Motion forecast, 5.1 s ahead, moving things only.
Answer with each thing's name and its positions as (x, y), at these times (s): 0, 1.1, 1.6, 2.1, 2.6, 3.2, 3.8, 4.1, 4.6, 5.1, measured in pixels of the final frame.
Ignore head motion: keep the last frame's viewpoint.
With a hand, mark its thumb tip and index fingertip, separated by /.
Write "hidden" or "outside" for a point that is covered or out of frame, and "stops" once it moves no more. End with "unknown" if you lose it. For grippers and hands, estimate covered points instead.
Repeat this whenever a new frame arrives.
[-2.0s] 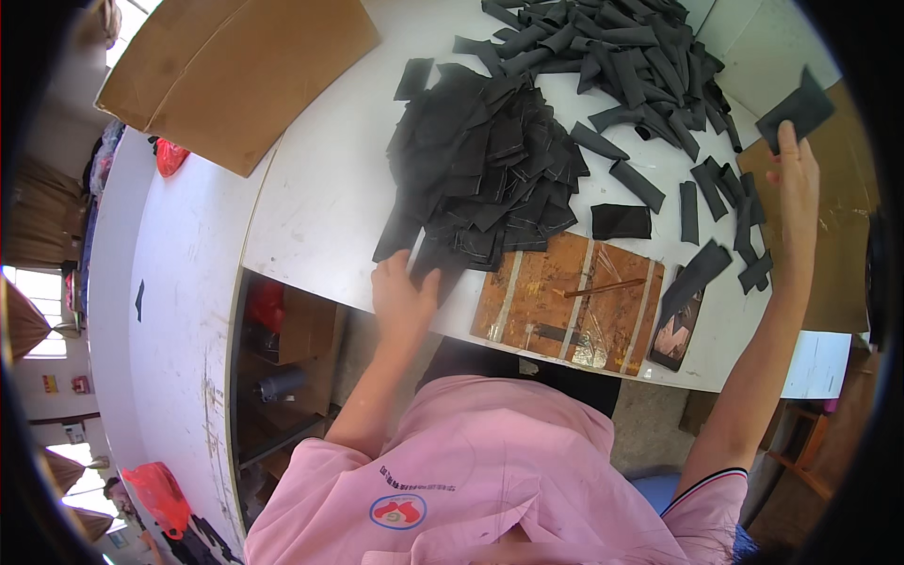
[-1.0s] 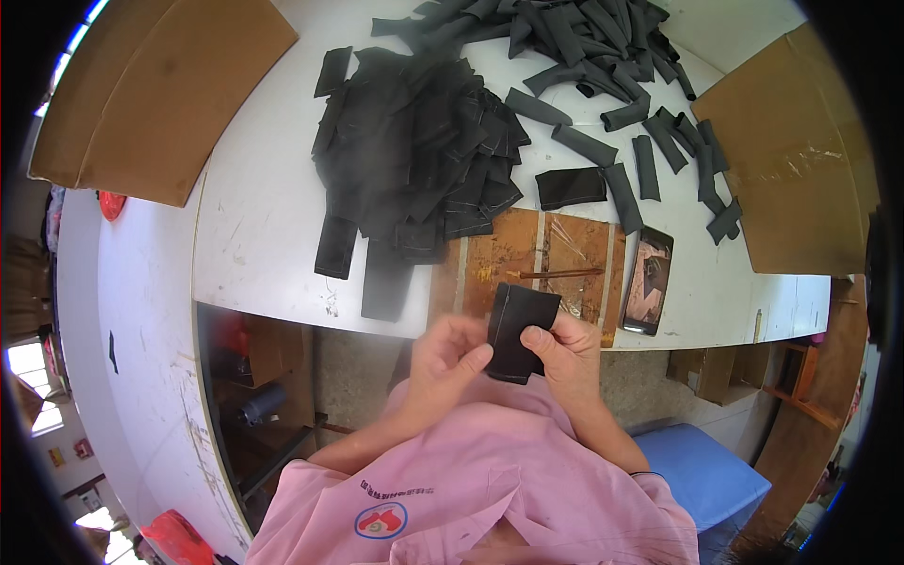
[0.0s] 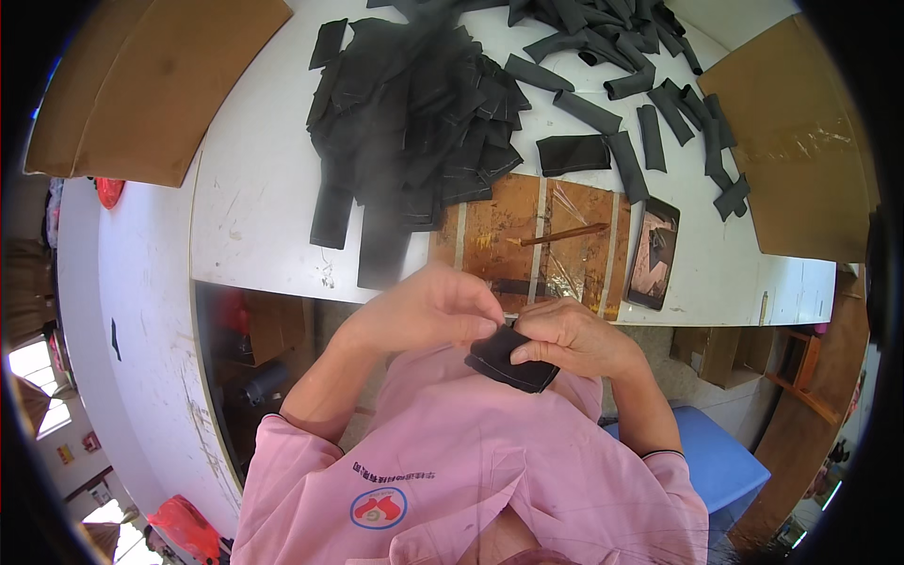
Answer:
black fabric sleeve: (511, 360) (517, 358) (554, 300) (566, 256) (548, 282) (558, 281) (553, 222) (565, 219) (574, 215) (544, 221)
left hand: (493, 335)/(503, 327) (490, 339)/(498, 334) (543, 312)/(541, 305) (543, 299)/(543, 275) (529, 308)/(540, 273) (538, 275)/(541, 257) (512, 205)/(544, 170) (536, 196)/(564, 175) (544, 197)/(566, 179) (509, 198)/(543, 172)
right hand: (517, 358)/(534, 349) (520, 351)/(525, 344) (550, 319)/(565, 295) (556, 295)/(560, 287) (562, 283)/(555, 290) (574, 287)/(576, 295) (585, 201)/(578, 222) (588, 196)/(576, 218) (594, 195)/(588, 217) (568, 199)/(563, 219)

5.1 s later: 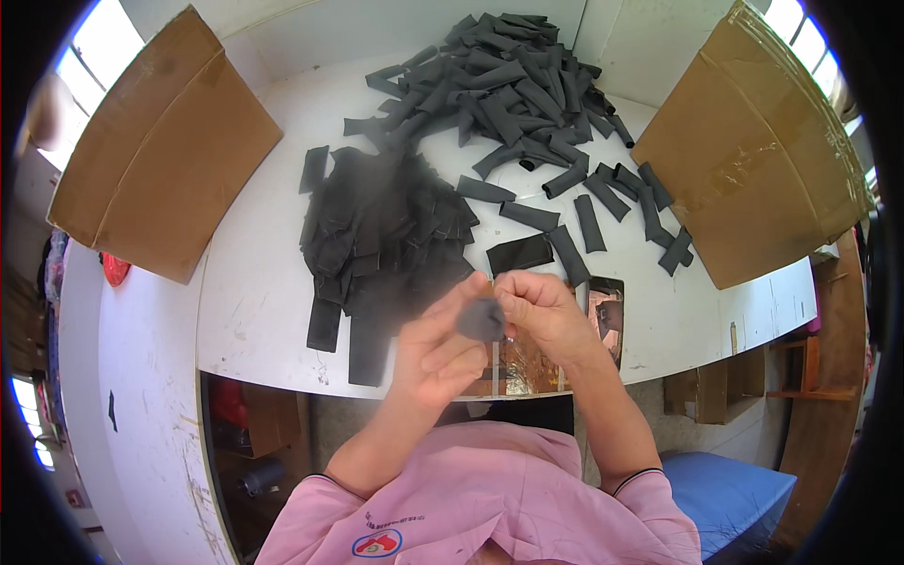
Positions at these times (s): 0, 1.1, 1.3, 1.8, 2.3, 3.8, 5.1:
black fabric sleeve: (482, 319) (519, 328) (517, 333) (506, 326) (479, 328) hidden hidden
black fabric sleeve: hidden hidden hidden hidden hidden (446, 338) (534, 358)
left hand: (453, 306)/(477, 281) (518, 337)/(517, 329) (518, 340)/(517, 331) (515, 339)/(517, 331) (453, 318)/(465, 313) (412, 336)/(406, 325) (486, 380)/(487, 371)
right hand: (498, 299)/(499, 314) (496, 346)/(494, 335) (495, 346)/(488, 332) (492, 344)/(488, 337) (483, 348)/(505, 342) (446, 381)/(437, 384) (519, 357)/(514, 351)

